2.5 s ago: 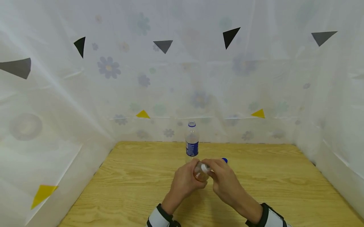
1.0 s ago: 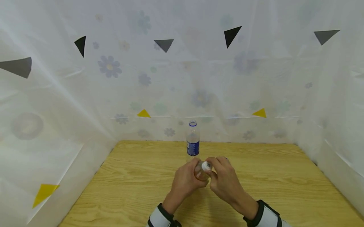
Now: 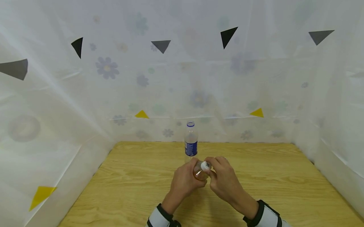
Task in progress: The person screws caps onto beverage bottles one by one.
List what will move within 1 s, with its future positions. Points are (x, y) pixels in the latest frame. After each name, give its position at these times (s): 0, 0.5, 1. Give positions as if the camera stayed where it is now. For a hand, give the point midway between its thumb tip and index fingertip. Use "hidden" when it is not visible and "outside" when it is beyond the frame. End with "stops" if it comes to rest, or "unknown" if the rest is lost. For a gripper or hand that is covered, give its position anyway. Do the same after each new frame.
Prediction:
iced tea bottle with yellow and red label: (200, 173) (199, 173) (195, 164)
white bottle cap: (206, 166) (205, 166) (199, 156)
left hand: (205, 174) (205, 174) (201, 163)

